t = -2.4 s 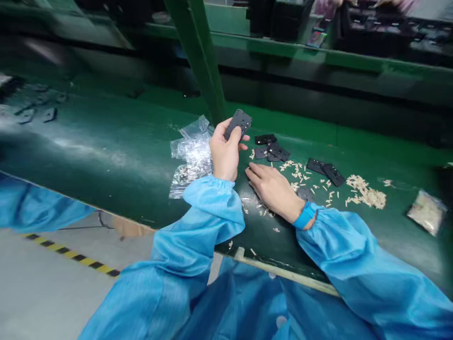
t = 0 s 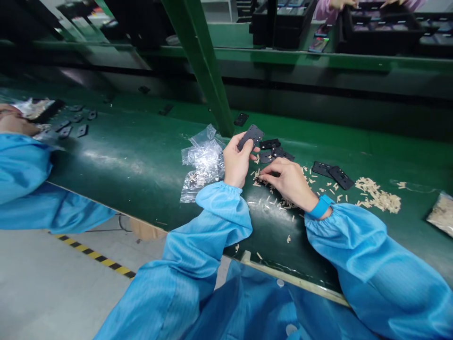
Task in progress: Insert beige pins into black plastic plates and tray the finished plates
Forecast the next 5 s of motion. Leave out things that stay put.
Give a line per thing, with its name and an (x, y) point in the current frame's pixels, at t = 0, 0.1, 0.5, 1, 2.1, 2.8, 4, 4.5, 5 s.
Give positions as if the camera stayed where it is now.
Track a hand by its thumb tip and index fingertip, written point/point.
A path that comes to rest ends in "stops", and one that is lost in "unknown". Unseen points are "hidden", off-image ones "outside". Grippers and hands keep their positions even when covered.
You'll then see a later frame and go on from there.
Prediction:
black plastic plate: (251, 138) (254, 141) (287, 166) (300, 175) (299, 180) (289, 171) (291, 172) (299, 182) (298, 181)
left hand: (252, 140)/(252, 133) (255, 142)/(255, 135) (287, 163)/(291, 159) (305, 183)/(303, 182) (302, 187)/(304, 188) (292, 182)/(294, 182) (295, 182)/(295, 183) (300, 193)/(305, 188) (299, 185)/(300, 179)
right hand: (262, 174)/(261, 177) (265, 173)/(264, 174) (314, 178)/(309, 179) (311, 185)/(311, 182) (307, 188)/(306, 192) (308, 188)/(308, 192) (326, 184)/(323, 190) (311, 187)/(305, 202) (315, 193)/(318, 196)

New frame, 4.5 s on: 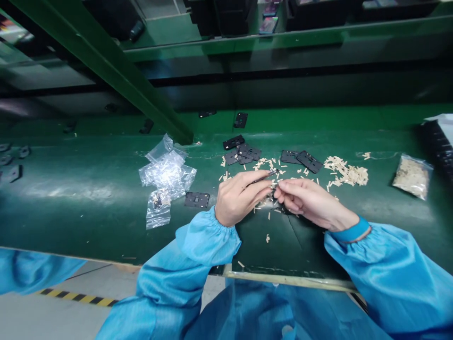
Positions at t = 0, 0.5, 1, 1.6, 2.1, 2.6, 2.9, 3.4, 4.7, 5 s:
left hand: (268, 190)/(271, 184) (266, 182)/(266, 175) (267, 186)/(272, 175) (269, 185)/(265, 178) (268, 186)/(265, 177) (268, 186)/(267, 178) (269, 187)/(268, 178) (267, 184)/(265, 177) stops
right hand: (276, 182)/(275, 199) (282, 187)/(287, 189) (279, 190)/(283, 192) (281, 190)/(284, 191) (280, 194)/(283, 196) (279, 194)/(282, 196) (277, 193)/(282, 195) (284, 185)/(280, 192) (276, 189)/(280, 192) (279, 188)/(284, 191)

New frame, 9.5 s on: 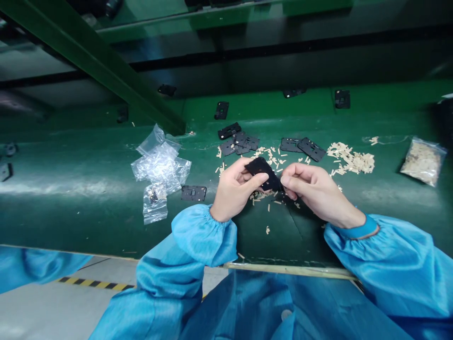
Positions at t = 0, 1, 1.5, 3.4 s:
black plastic plate: (264, 175) (266, 176) (265, 174) (269, 162)
left hand: (271, 175)/(262, 167) (272, 175)/(265, 168) (271, 170)/(265, 167) (271, 165)/(269, 161)
right hand: (279, 179)/(285, 186) (281, 184)/(282, 189) (276, 192)/(282, 185) (282, 165)/(290, 168)

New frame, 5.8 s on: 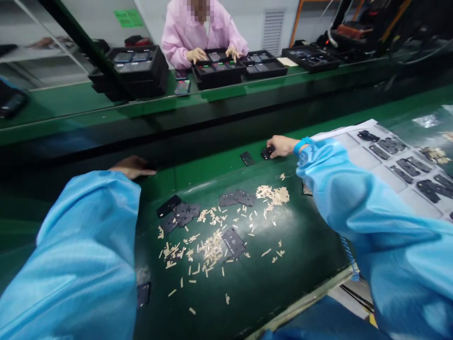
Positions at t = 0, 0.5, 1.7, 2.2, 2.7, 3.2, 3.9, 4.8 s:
black plastic plate: (149, 166) (216, 134) (336, 139) (331, 141) stops
black plastic plate: (234, 242) (234, 242) (234, 242) (234, 242) (232, 243) (247, 238) (313, 224) (334, 222)
black plastic plate: (270, 149) (301, 129) (345, 160) stops
black plastic plate: (266, 154) (309, 131) (363, 168) stops
loose beige pins: (212, 248) (212, 248) (212, 248) (212, 248) (212, 248) (212, 248) (273, 207) (283, 203)
left hand: (162, 167)/(147, 167) (230, 136)/(220, 138) (340, 150)/(336, 144) (227, 203)/(230, 192) (213, 289)/(209, 257) (220, 306)/(209, 269) (290, 229)/(278, 204) (314, 206)/(311, 184)
right hand: (271, 157)/(268, 152) (300, 137)/(300, 134) (307, 204)/(309, 206) (286, 234)/(285, 235) (248, 265)/(236, 253) (256, 251)/(248, 233) (311, 229)/(313, 218) (333, 229)/(338, 220)

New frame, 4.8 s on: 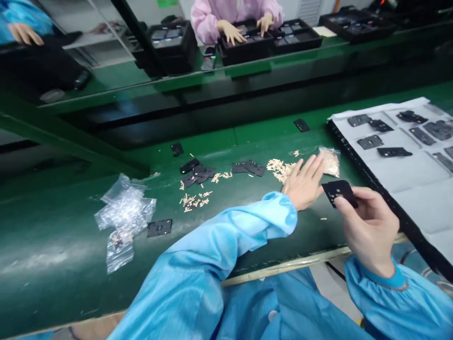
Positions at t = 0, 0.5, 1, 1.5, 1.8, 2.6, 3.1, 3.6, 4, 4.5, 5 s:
black plastic plate: (340, 195) (281, 189) (261, 180) (253, 153) (253, 168) stops
black plastic plate: (177, 149) (177, 149) (177, 149) (177, 149) (177, 149) (191, 146) (198, 145) (191, 164) (156, 181) (136, 183) (159, 187)
loose beige pins: (290, 175) (284, 182) stops
small gold-coloured parts: (194, 200) (194, 200) (194, 200) (194, 200) (194, 200) (194, 200) (194, 200) (194, 200) (194, 200) (190, 206) (234, 212)
left hand: (324, 183)/(324, 162) (239, 208)/(248, 199) (253, 214)/(262, 200) (241, 201)/(243, 213) (239, 199)/(241, 212) (205, 141)/(203, 139) (205, 149)/(199, 145) (199, 157)/(201, 160) (166, 173)/(172, 169) (143, 174)/(151, 166) (171, 178)/(176, 171)
right hand: (337, 199)/(344, 191) (280, 189)/(283, 185) (259, 178)/(262, 175) (252, 152)/(254, 151) (239, 184)/(236, 184) (264, 118)/(263, 113) (278, 117)/(277, 119) (236, 199)/(236, 205) (215, 193)/(214, 193) (187, 212)/(181, 206) (239, 218)/(228, 213)

